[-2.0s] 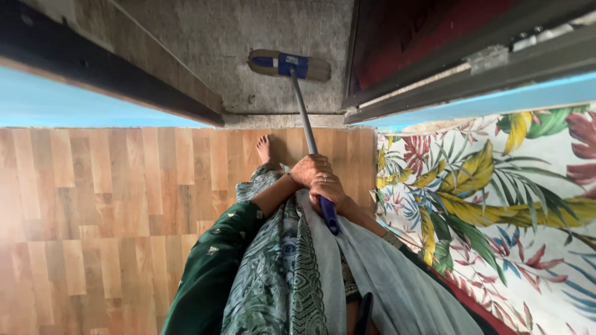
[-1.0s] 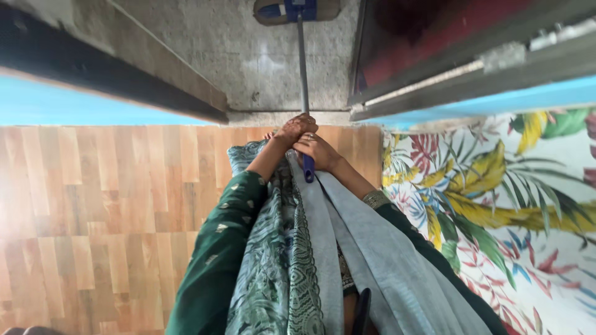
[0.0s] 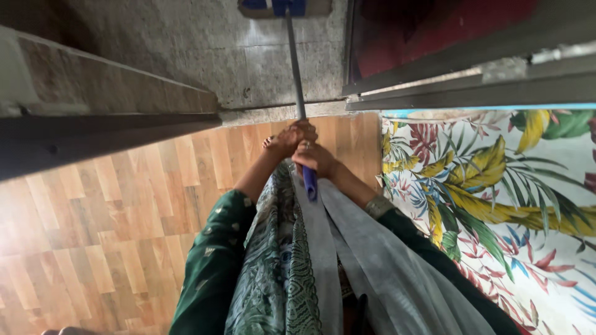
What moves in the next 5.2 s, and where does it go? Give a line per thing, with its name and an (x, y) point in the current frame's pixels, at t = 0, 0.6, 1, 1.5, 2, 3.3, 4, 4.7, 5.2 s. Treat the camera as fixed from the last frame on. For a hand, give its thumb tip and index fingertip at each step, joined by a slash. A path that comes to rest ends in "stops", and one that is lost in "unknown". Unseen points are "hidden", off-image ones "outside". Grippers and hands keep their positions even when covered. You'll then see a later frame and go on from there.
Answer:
flat mop with grey pole and blue head: (298, 84) (300, 76) (309, 151) (300, 143) (288, 88) (273, 57) (278, 78) (255, 58) (263, 103)
left hand: (308, 142)/(308, 143) (314, 125)/(313, 125) (333, 189)/(335, 187) (336, 200)/(336, 196) (322, 136)/(322, 132) (306, 96)/(311, 89) (321, 121)/(324, 110) (270, 95)/(277, 94) (281, 128)/(281, 134)
right hand: (296, 167)/(293, 159) (300, 157)/(298, 155) (330, 232)/(323, 227) (318, 226)/(322, 226) (309, 157)/(308, 156) (293, 126)/(290, 121) (311, 136)/(308, 135) (271, 125)/(264, 123) (298, 162)/(270, 130)

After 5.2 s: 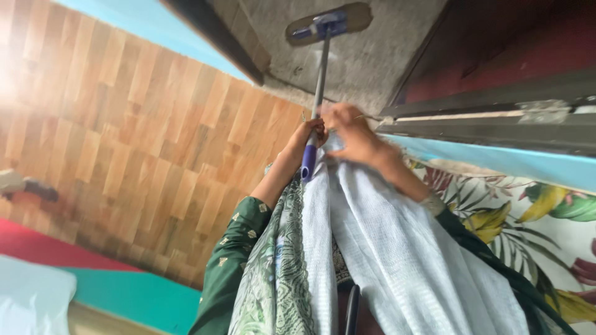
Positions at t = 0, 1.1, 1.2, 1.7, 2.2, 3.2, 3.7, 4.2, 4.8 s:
flat mop with grey pole and blue head: (320, 86) (342, 40) (344, 53) (343, 91) (357, 60) (334, 102) (351, 82) (358, 60) (324, 113)
left hand: (321, 118)/(318, 123) (346, 81)/(346, 87) (349, 92)/(349, 96) (335, 136)/(335, 146) (351, 109)/(350, 116) (328, 156)/(325, 159) (351, 137)/(346, 136) (356, 97)/(355, 99) (304, 171)/(304, 174)
right hand: (328, 152)/(321, 110) (337, 64)/(343, 56) (339, 75)/(342, 67) (329, 121)/(327, 130) (342, 96)/(341, 101) (319, 135)/(317, 139) (338, 115)/(337, 119) (349, 80)/(346, 89) (306, 150)/(304, 157)

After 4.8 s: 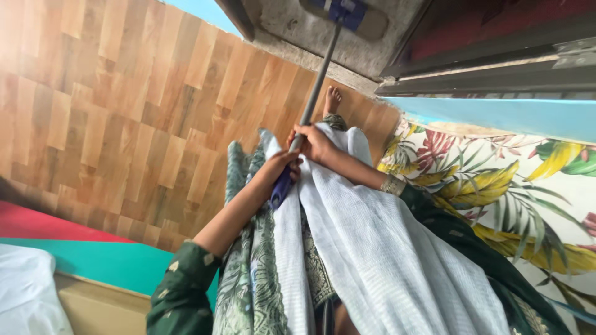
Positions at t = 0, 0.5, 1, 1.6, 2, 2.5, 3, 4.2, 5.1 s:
flat mop with grey pole and blue head: (317, 87) (323, 79) (361, 43) (337, 88) (339, 61) (368, 28) (347, 57) (368, 11) (336, 75)
left hand: (296, 152)/(296, 155) (300, 137)/(304, 147) (359, 78)/(359, 84) (329, 142)/(325, 148) (320, 120)/(320, 123) (365, 93)/(360, 92) (331, 119)/(331, 121) (356, 71)/(356, 77) (326, 131)/(324, 136)
right hand: (297, 128)/(296, 135) (299, 120)/(296, 127) (353, 59)/(364, 42) (319, 113)/(326, 103) (314, 93)/(327, 81) (355, 60)/(368, 46) (324, 90)/(330, 81) (347, 51)/(358, 37) (314, 111)/(329, 95)

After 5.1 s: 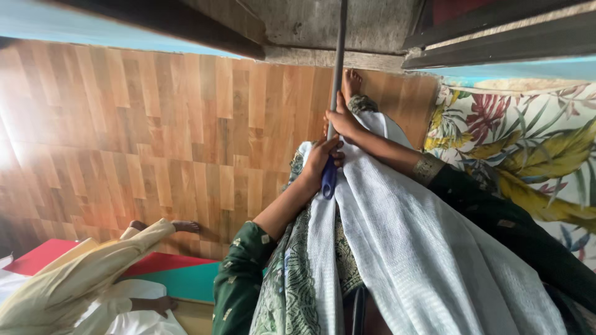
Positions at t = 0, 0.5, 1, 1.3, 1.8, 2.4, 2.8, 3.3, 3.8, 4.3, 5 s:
flat mop with grey pole and blue head: (338, 73) (349, 20) (334, 58) (334, 67) (339, 3) (344, 12) (344, 59) outside (351, 1) (355, 65) outside
left hand: (337, 135)/(337, 140) (354, 66)/(355, 71) (328, 124)/(329, 127) (330, 143)/(330, 143) (343, 77)/(345, 81) (363, 74)/(363, 79) (360, 119)/(358, 124) (355, 63)/(355, 74) (366, 73)/(365, 85) (367, 122)/(365, 130) (366, 47)/(366, 57)
right hand: (327, 112)/(340, 91) (341, 46)/(352, 23) (319, 97)/(331, 78) (320, 116)/(325, 98) (328, 55)/(331, 34) (340, 54)/(346, 43) (341, 92)/(343, 92) (343, 43)/(347, 36) (346, 50)/(350, 36) (351, 92)/(351, 95) (354, 20)/(360, 10)

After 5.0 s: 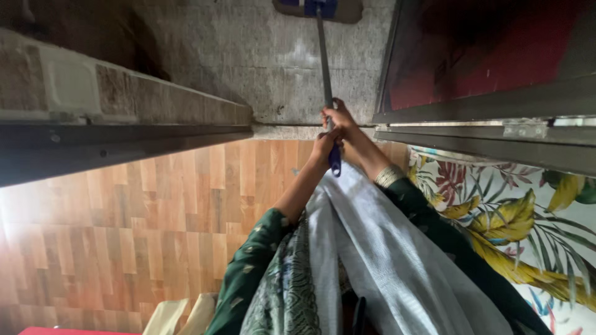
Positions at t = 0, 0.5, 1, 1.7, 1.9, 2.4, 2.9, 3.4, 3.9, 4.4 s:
flat mop with grey pole and blue head: (326, 76) (330, 105) (331, 157) (329, 88) (328, 103) (329, 159) (337, 165) (345, 209) (341, 188) (332, 123)
left hand: (337, 130)/(338, 137) (344, 151)/(343, 156) (351, 208)/(350, 213) (347, 143)/(346, 148) (341, 157)/(341, 162) (340, 211)/(341, 218) (341, 211)/(341, 220) (356, 258)/(357, 265) (361, 246)/(363, 253) (347, 168)/(347, 173)
right hand: (324, 108)/(329, 99) (330, 139)/(337, 123) (335, 188)/(333, 175) (334, 128)/(337, 116) (328, 138)/(329, 130) (329, 193)/(331, 189) (329, 199)/(330, 193) (346, 238)/(344, 230) (349, 224)/(348, 213) (334, 147)/(333, 144)

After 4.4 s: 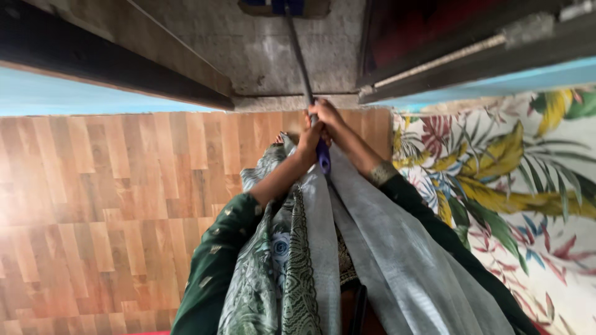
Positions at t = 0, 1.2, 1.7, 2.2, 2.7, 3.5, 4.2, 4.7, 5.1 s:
flat mop with grey pole and blue head: (304, 74) (327, 147) (308, 82) (313, 42) (332, 117) (322, 70) (332, 132) (320, 149) (302, 91)
left hand: (322, 121)/(322, 126) (344, 206)/(343, 212) (320, 137)/(320, 145) (326, 76)/(328, 83) (352, 159)/(351, 145) (341, 131)/(337, 127) (367, 169)/(363, 162) (352, 203)/(347, 197) (335, 140)/(331, 137)
right hand: (308, 103)/(307, 100) (330, 189)/(326, 182) (309, 123)/(308, 111) (319, 109)/(325, 92) (340, 185)/(346, 171) (325, 161)/(323, 155) (355, 211)/(355, 211) (334, 246)/(339, 244) (317, 176)/(318, 173)

